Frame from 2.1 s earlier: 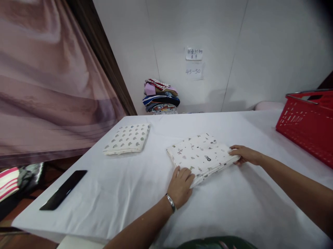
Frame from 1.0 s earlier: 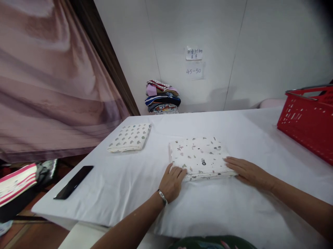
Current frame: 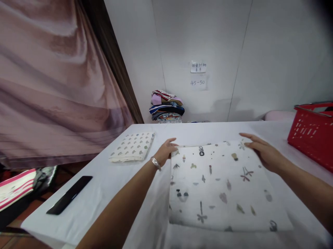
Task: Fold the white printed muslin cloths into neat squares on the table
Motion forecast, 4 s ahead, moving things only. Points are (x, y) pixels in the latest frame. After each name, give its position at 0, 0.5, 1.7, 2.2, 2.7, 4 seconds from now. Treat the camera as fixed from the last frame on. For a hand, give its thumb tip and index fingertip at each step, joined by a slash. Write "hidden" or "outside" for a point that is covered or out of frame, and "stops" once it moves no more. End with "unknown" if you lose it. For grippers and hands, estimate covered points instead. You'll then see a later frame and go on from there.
white cloth with small mixed prints: (221, 185) (214, 184) (212, 183) (210, 185) stops
left hand: (178, 148)/(176, 140) (184, 157)/(180, 152) (191, 158)/(193, 155) (201, 169)/(194, 157) (195, 165)/(188, 155) (183, 178)/(180, 171)
right hand: (244, 144)/(238, 136) (226, 156)/(227, 154) (213, 154)/(214, 158) (207, 166)/(204, 156) (210, 165)/(208, 155) (221, 183)/(221, 171)

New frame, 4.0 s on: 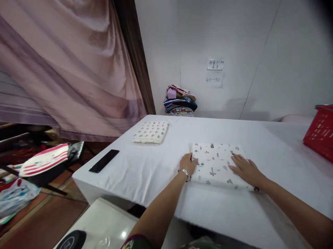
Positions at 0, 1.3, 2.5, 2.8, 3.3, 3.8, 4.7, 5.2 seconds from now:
white cloth with small mixed prints: (220, 165) (217, 165) (216, 164) (220, 164) (231, 169) (233, 169) (233, 167) (229, 166)
left hand: (196, 159)/(193, 154) (197, 163)/(194, 157) (195, 160)/(193, 156) (196, 162)/(191, 156) (202, 168)/(200, 166) (202, 159)/(206, 154) (200, 151)/(201, 150) (196, 161)/(196, 159)
right hand: (231, 166)/(231, 158) (192, 149)/(192, 143) (238, 166)/(240, 159) (247, 174)/(255, 164) (262, 169)/(264, 162) (210, 193)/(207, 174) (210, 195)/(206, 175) (233, 201)/(220, 186)

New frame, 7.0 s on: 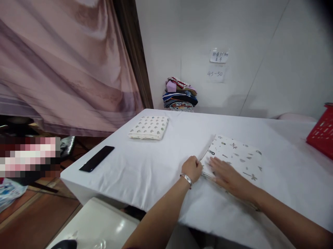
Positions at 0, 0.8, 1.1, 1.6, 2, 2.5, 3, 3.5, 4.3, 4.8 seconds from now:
left hand: (198, 164)/(198, 166) (197, 164)/(198, 166) (197, 164)/(198, 166) (197, 165)/(197, 166) (197, 165)/(197, 166) (197, 165)/(198, 163) (203, 169)/(203, 169) (205, 167)/(206, 165) (213, 174)/(214, 174) (213, 172)/(213, 172)
right hand: (214, 182)/(209, 164) (206, 159)/(205, 149) (206, 154)/(204, 146) (216, 144)/(216, 138) (219, 146)/(219, 141) (251, 165)/(258, 158) (246, 156)/(246, 148) (260, 184)/(254, 176) (264, 187)/(258, 183) (261, 188)/(255, 181)

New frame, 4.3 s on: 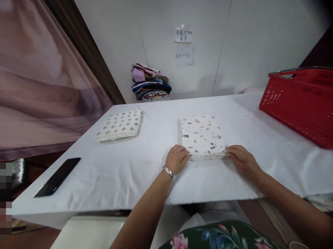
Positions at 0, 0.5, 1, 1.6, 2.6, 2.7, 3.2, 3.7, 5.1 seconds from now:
right hand: (230, 154)/(226, 152) (227, 155)/(223, 151) (225, 153)/(221, 150) (226, 157)/(220, 152) (226, 155)/(220, 151) (226, 156)/(219, 151) (228, 155)/(221, 150) (225, 155)/(220, 149) (219, 161)/(212, 150)

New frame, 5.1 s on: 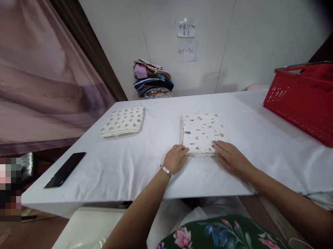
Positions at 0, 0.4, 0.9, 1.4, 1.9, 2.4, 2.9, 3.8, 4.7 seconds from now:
left hand: (188, 156)/(190, 151) (186, 152)/(189, 152) (186, 151)/(188, 153) (187, 142)/(184, 142) (185, 142)/(183, 144) (184, 138)/(183, 143) (183, 136)/(182, 140) (184, 133)/(182, 139) (186, 129)/(183, 134)
right hand: (220, 157)/(214, 146) (215, 158)/(210, 146) (204, 153)/(202, 145) (204, 153)/(202, 146) (196, 142)/(193, 138) (191, 147)/(190, 137) unknown

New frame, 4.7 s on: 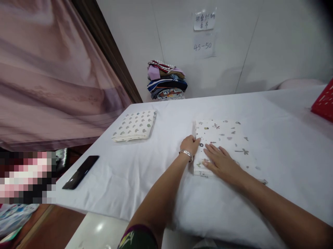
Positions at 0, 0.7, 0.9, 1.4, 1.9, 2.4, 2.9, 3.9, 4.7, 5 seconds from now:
left hand: (200, 139)/(195, 145) (198, 134)/(196, 139) (197, 134)/(196, 139) (196, 129)/(195, 133) (196, 123)/(194, 126) (195, 122)/(194, 125) (207, 148)/(204, 138) (216, 175)/(206, 155) (218, 178)/(205, 155) (219, 179)/(206, 155)

